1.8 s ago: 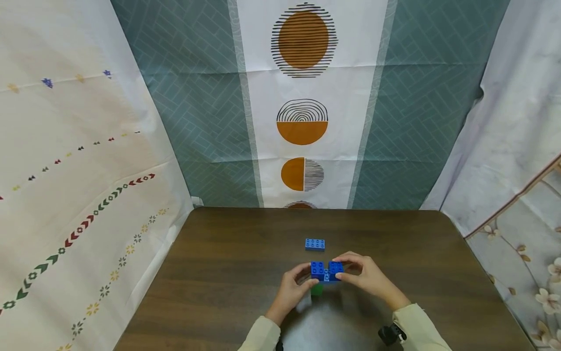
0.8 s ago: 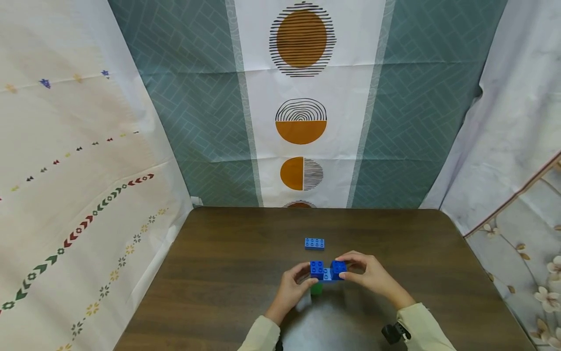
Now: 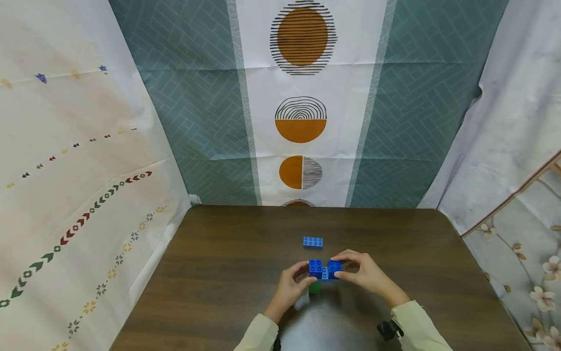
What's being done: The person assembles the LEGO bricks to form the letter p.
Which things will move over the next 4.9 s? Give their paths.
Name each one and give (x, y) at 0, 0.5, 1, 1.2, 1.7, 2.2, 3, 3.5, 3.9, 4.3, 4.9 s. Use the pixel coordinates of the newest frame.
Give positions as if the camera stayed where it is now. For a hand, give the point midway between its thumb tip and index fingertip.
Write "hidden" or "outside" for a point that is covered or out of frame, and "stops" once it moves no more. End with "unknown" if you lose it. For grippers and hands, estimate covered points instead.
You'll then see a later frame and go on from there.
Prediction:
right hand: (330, 268) (330, 268) (334, 250) (335, 241) (330, 233) (324, 236) (317, 242) (317, 244) (317, 244) (320, 241) (324, 240)

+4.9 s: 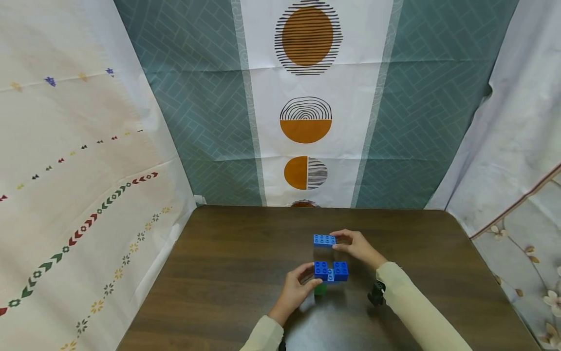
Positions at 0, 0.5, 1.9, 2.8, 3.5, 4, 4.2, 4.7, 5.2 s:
light blue 2x4 LEGO brick: (324, 240) (330, 242) (328, 263) stops
right hand: (329, 242) (335, 243) (335, 263) (330, 264) (327, 265) (326, 265) (325, 265) (326, 265) (337, 265)

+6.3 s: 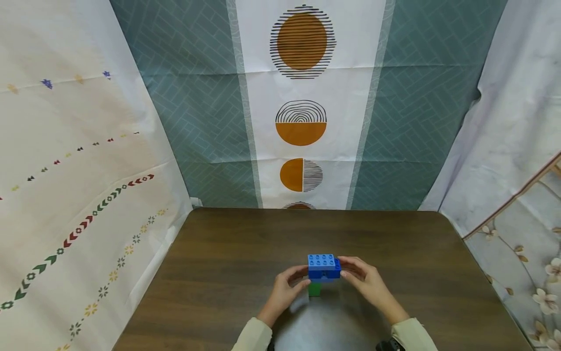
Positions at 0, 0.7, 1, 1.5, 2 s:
dark blue square LEGO brick: (337, 270) (329, 259) (327, 257) stops
light blue 2x4 LEGO brick: (321, 261) (317, 247) (315, 245) stops
left hand: (307, 275) (304, 265) stops
right hand: (338, 266) (333, 255) (330, 253) (328, 254) (326, 255)

